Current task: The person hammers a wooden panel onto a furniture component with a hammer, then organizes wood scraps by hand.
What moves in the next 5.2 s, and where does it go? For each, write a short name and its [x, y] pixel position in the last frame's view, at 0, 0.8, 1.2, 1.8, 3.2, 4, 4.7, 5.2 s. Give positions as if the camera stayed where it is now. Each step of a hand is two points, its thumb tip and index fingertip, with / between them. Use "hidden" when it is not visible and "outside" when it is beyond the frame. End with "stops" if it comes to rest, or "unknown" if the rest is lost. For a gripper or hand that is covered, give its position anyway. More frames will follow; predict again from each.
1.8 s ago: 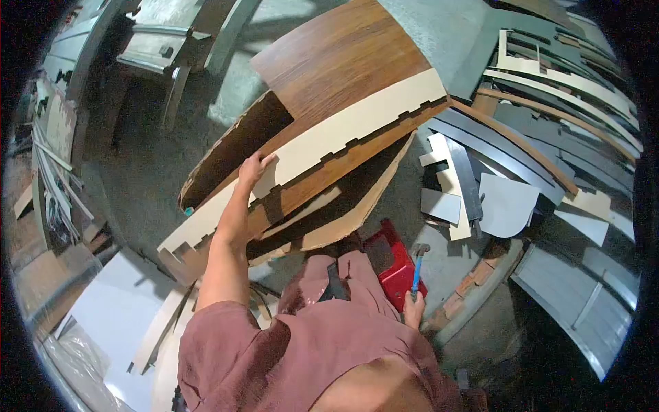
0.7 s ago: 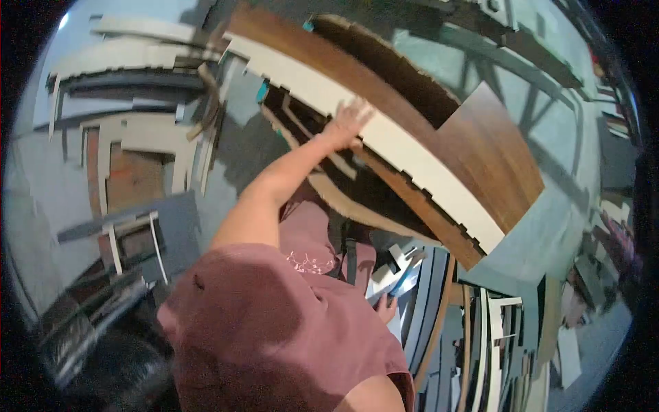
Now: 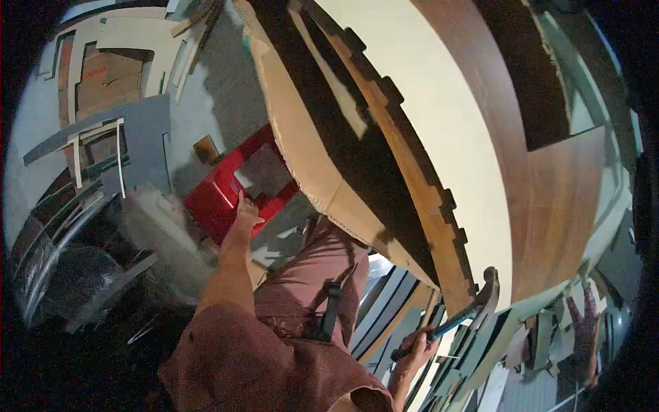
blue-handled claw hammer: [453, 320] [435, 320] [403, 309] [342, 319] [430, 335] [436, 322] [452, 297] [430, 291]
long cream notched panel: [445, 118] [445, 118] [445, 118] [445, 118] [478, 182] [475, 173] [474, 172] [476, 168]
red plastic stool: [239, 188] [245, 176] [223, 135] hidden hidden hidden hidden hidden
left hand: [265, 220]/[256, 201] [302, 177]/[294, 163] [284, 154]/[277, 140] [251, 142]/[253, 127] [439, 218]/[479, 233] [441, 215]/[482, 227] stops
right hand: [423, 331]/[425, 327] [411, 329]/[408, 329] [388, 306]/[388, 305] [322, 311]/[324, 306] [413, 331]/[415, 324] [428, 317]/[427, 310] [431, 296]/[434, 288] [405, 288]/[408, 281]

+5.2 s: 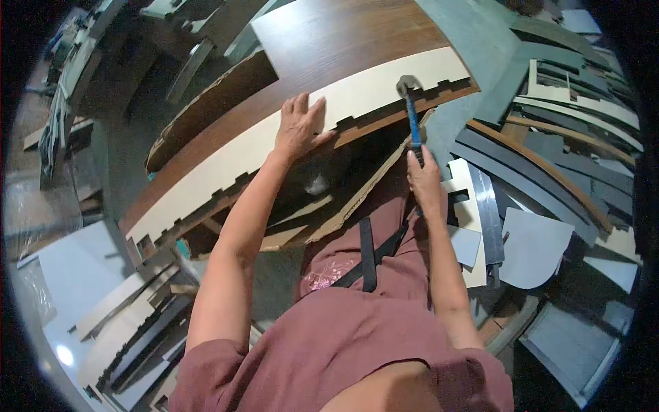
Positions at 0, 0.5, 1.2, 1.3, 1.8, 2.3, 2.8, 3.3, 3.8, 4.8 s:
blue-handled claw hammer: [414, 126] [353, 129] [363, 139] [366, 137] [399, 163] [376, 137] [362, 115] [378, 137] [345, 140] [341, 176]
long cream notched panel: [313, 110] [284, 128] [286, 130] [285, 129] [286, 127] [313, 117] [314, 115] [313, 116] [300, 120] [298, 122]
left hand: [330, 133]/[322, 100] [256, 147]/[232, 133] [255, 153]/[234, 139] [255, 153]/[234, 139] [266, 171]/[249, 133] [325, 139]/[303, 95] [327, 137]/[303, 94] [326, 138]/[302, 94] [308, 150]/[279, 106] [296, 157]/[270, 112]
right hand: [410, 153]/[412, 151] [353, 157]/[360, 144] [361, 173]/[370, 160] [362, 173]/[373, 162] [393, 195]/[399, 184] [374, 171]/[379, 161] [361, 144]/[370, 134] [374, 169]/[382, 156] [348, 174]/[359, 158] [342, 207]/[350, 192]

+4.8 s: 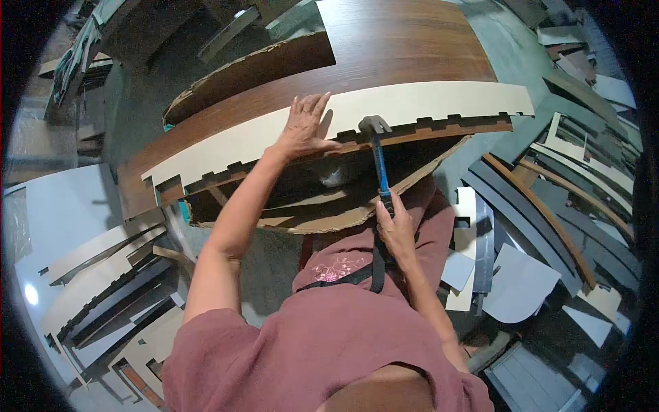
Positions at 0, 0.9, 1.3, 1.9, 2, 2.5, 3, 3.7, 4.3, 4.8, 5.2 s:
blue-handled claw hammer: [382, 175] [404, 161] [385, 123] [388, 163] [387, 159] [336, 130] [345, 166] [338, 155] [292, 139] [301, 169] [293, 168]
long cream notched panel: [344, 111] [379, 104] [370, 106] [370, 107] [369, 106] [370, 106] [366, 107] [365, 106] [362, 106] [357, 108] [346, 110]
left hand: [338, 145]/[325, 93] [354, 121]/[336, 76] [266, 126]/[240, 107] [267, 127]/[242, 109] [265, 126]/[241, 109] [265, 126]/[242, 109] [265, 126]/[243, 110] [258, 125]/[237, 109] [204, 141]/[190, 135] [204, 142]/[189, 135] unknown
right hand: [378, 205]/[384, 193] [400, 193]/[405, 182] [381, 155]/[388, 144] [384, 191]/[393, 179] [383, 188]/[391, 177] [336, 164]/[346, 152] [346, 201]/[354, 187] [339, 196]/[345, 186] [305, 186]/[312, 173] [316, 215]/[322, 198] [309, 213]/[315, 199]

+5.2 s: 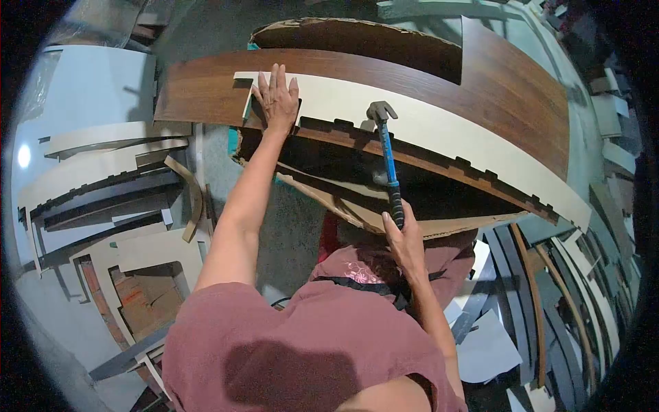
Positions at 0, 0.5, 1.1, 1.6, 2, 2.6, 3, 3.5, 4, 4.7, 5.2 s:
blue-handled claw hammer: [389, 163] [347, 111] [345, 156] [324, 106] [317, 106] [285, 99] [294, 112] [425, 229] [450, 250] [404, 212] [417, 186]
long cream notched panel: [454, 134] [443, 130] [434, 130] [423, 127] [421, 128] [420, 129] [427, 117] [461, 140] [495, 152] [495, 147] [487, 144]
right hand: [386, 216]/[394, 203] [348, 162]/[360, 147] [349, 205]/[359, 190] [322, 158]/[335, 141] [315, 152]/[329, 138] [289, 147]/[301, 131] [303, 159]/[316, 143] [422, 277]/[435, 260] [441, 296]/[458, 285] [424, 266]/[443, 249] [442, 220]/[477, 201]

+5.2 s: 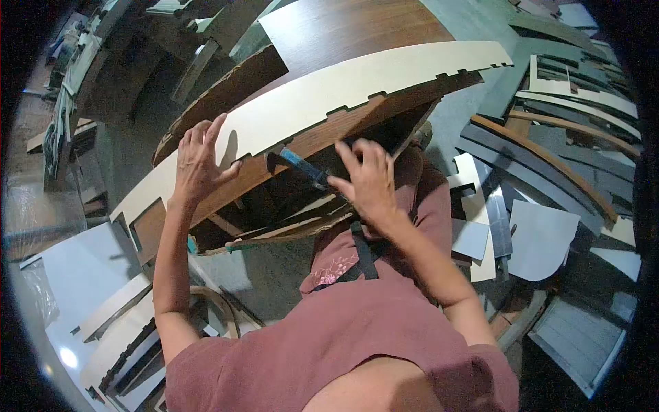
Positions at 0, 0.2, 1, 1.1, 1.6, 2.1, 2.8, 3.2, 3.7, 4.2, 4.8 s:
blue-handled claw hammer: [312, 173] [323, 176] [323, 176] [323, 176] [323, 176] [324, 179] [322, 181] [322, 181] [322, 179] [317, 180] [315, 176]
long cream notched panel: [311, 97] [329, 93] [591, 128] [592, 131] [616, 187] [589, 188] [584, 198] [569, 214] [562, 209] [558, 205] [526, 192]
left hand: [234, 162]/[222, 114] [238, 164]/[227, 114] [256, 237]/[193, 176] [256, 228]/[203, 169] [356, 224]/[354, 169] [393, 230]/[403, 190] [397, 220]/[413, 186] [409, 196]/[420, 164] [417, 184]/[427, 155] [412, 187]/[417, 158] [362, 206]/[362, 181]
right hand: [335, 182]/[340, 144] [319, 124]/[305, 92] unknown

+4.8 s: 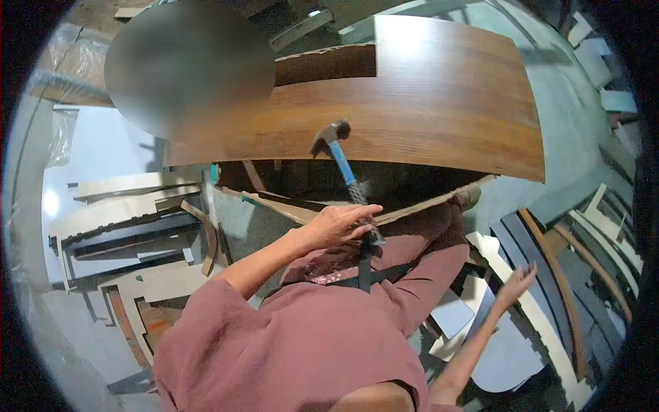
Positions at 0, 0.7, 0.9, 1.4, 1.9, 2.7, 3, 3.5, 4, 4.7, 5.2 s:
blue-handled claw hammer: [349, 179] [353, 171] [355, 172] [422, 162] [519, 199] [470, 193] [468, 158] [480, 147] [464, 96] [473, 101] [446, 112]
red plastic stool: hidden [310, 248] [310, 248] [310, 248] [310, 248] [310, 248] [310, 248] [310, 248] [325, 290] [340, 295] [323, 323]
left hand: [368, 229]/[380, 207] [261, 161]/[249, 146] [267, 163]/[252, 146] [269, 159]/[253, 145] unknown
right hand: [523, 268]/[533, 263] [349, 209]/[362, 178] [352, 208]/[363, 180] [401, 201]/[422, 187] [503, 205]/[505, 205] [448, 210]/[454, 206] [456, 190]/[463, 180] [495, 173]/[497, 161] [506, 119]/[499, 108] [520, 113]/[507, 105] [510, 114]/[490, 105]

